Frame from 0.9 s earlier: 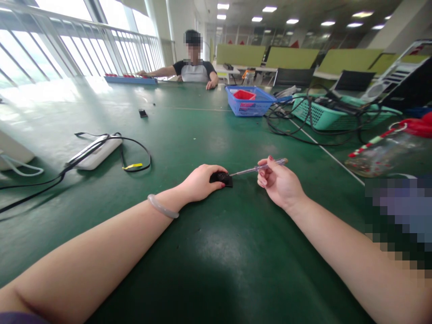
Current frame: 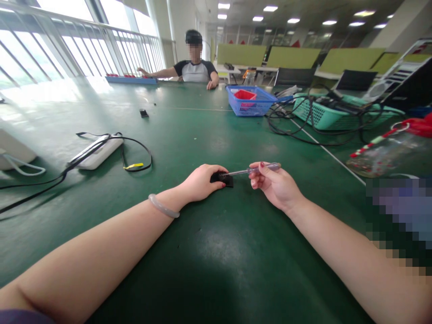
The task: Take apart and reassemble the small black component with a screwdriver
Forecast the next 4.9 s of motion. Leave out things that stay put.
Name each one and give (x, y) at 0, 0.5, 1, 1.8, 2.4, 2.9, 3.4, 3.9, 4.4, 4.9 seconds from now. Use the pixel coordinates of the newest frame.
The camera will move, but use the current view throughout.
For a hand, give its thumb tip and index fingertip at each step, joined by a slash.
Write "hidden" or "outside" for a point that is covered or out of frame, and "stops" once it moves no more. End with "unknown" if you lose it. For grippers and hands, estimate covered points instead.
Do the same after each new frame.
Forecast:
slim silver screwdriver: (254, 170) (259, 168) (255, 170) (260, 168) (255, 170) (259, 169) (257, 175) (256, 181) (255, 181) (259, 182)
right hand: (259, 162)/(253, 166) (265, 156)/(260, 165) (260, 160)/(254, 167) (265, 158)/(260, 165) (261, 162)/(255, 167) (262, 161)/(256, 168) (254, 172)/(250, 176) (249, 182)/(245, 183) (249, 183)/(246, 182) (255, 182)/(250, 182)

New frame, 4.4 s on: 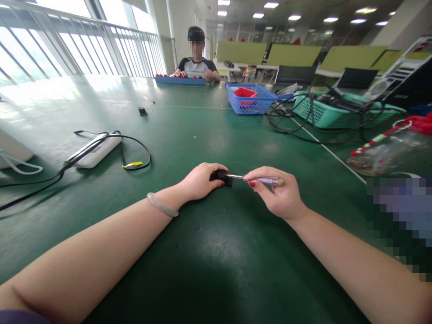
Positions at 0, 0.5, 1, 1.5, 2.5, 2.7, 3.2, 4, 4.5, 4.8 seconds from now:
slim silver screwdriver: (256, 179) (260, 181) (252, 190) (252, 191) (241, 203) (238, 205) (235, 207) stops
right hand: (250, 181)/(246, 181) (255, 180)/(250, 181) (245, 197)/(240, 194) (246, 200)/(240, 196) (237, 212)/(234, 207) (234, 217)/(233, 211) (231, 219)/(230, 213) stops

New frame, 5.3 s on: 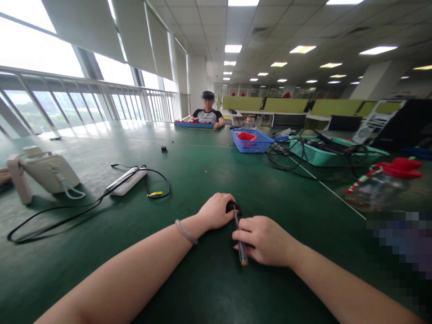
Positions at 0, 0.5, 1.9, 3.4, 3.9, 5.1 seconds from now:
slim silver screwdriver: (240, 237) (240, 237) (239, 236) (245, 231) (247, 227) (249, 225)
right hand: (238, 247)/(238, 242) (238, 247)/(237, 242) (237, 246)/(237, 242) (241, 233)/(239, 232) (243, 229)/(240, 229) (243, 229)/(242, 227)

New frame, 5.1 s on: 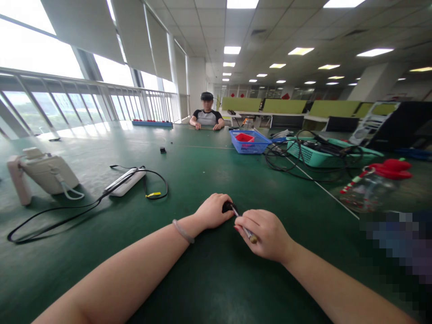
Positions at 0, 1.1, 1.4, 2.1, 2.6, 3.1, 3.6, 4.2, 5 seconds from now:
slim silver screwdriver: (244, 224) (245, 227) (244, 226) (244, 225) (243, 227) (242, 228) (243, 225) (248, 215) (263, 197)
right hand: (238, 228)/(237, 227) (239, 229)/(238, 230) (239, 227)/(238, 227) (238, 229)/(239, 230) (237, 230)/(238, 231) (236, 232)/(237, 232) (238, 228)/(237, 228) (242, 217)/(241, 217) (262, 191)/(258, 197)

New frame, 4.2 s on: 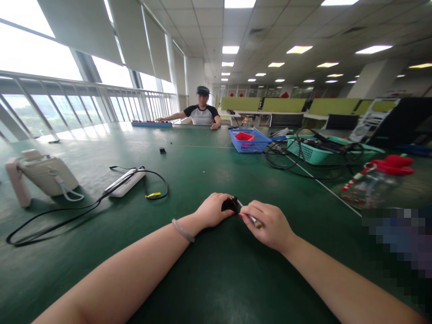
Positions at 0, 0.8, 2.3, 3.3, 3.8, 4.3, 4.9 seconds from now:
slim silver screwdriver: (249, 213) (264, 195) (255, 206) (253, 216) (254, 206) (261, 201) (259, 195)
left hand: (234, 212)/(234, 200) (234, 215)/(235, 199) (235, 217)/(238, 200) (235, 218)/(238, 199) (236, 218)/(238, 201) (233, 207)/(239, 194) (224, 201)/(222, 199)
right hand: (243, 215)/(241, 216) (262, 189)/(259, 196) (247, 204)/(247, 210) (245, 214)/(245, 220) (252, 200)/(249, 209) (260, 195)/(256, 202) (259, 190)/(254, 195)

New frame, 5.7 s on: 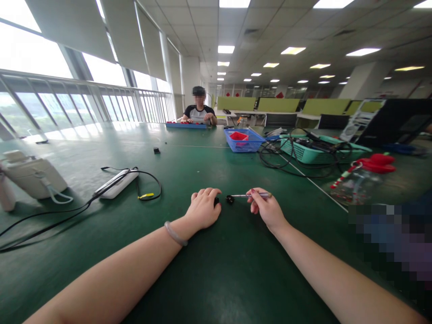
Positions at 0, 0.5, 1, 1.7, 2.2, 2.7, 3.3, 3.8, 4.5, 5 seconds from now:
small black plastic component: (217, 202) (225, 210) (228, 217) (155, 240) (110, 226) (115, 226) (116, 223) (113, 223) (114, 230) (112, 231)
left hand: (220, 203)/(222, 194) (232, 215)/(234, 202) (234, 221)/(239, 214) (161, 245)/(170, 237) (75, 218)/(77, 197) (112, 220)/(109, 215) (123, 223)/(113, 220) (109, 224)/(121, 206) (109, 233)/(125, 219) (105, 234)/(123, 223)
right hand: (251, 189)/(247, 195) (260, 186)/(255, 194) (262, 183)/(257, 193) (259, 184)/(256, 194) stops

